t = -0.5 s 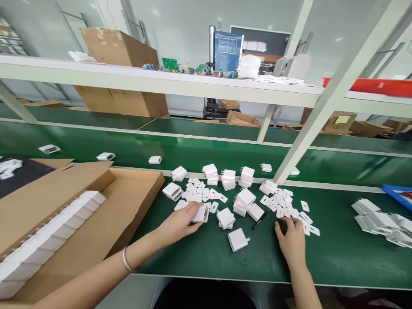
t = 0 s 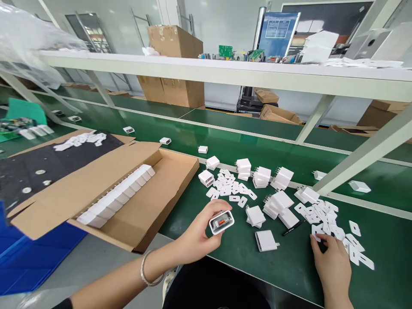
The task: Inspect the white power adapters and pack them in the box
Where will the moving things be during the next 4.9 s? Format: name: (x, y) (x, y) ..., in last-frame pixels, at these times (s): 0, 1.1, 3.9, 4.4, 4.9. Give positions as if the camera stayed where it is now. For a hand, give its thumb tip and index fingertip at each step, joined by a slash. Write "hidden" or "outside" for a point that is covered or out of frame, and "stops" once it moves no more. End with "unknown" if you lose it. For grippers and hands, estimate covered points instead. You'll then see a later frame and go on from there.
white power adapter: (221, 222) (237, 240) hidden hidden hidden
white adapter faceplate: (319, 235) (237, 243) hidden hidden hidden
white power adapter: (165, 141) (165, 141) (247, 161) (204, 172) (209, 170)
left hand: (219, 231)/(232, 213) (235, 236)/(242, 238) (248, 165)/(251, 160) (207, 175)/(212, 173) (206, 180)/(219, 168)
right hand: (313, 235)/(316, 236) (247, 250)/(243, 234) unknown

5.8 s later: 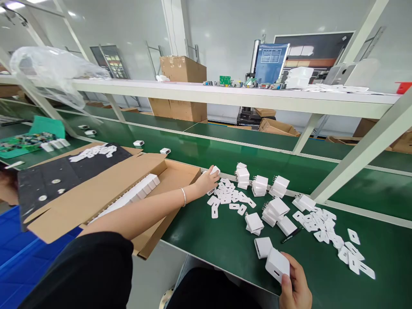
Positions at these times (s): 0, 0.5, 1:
left hand: (211, 188)/(220, 187) (220, 195)/(222, 190) (220, 193)/(223, 189)

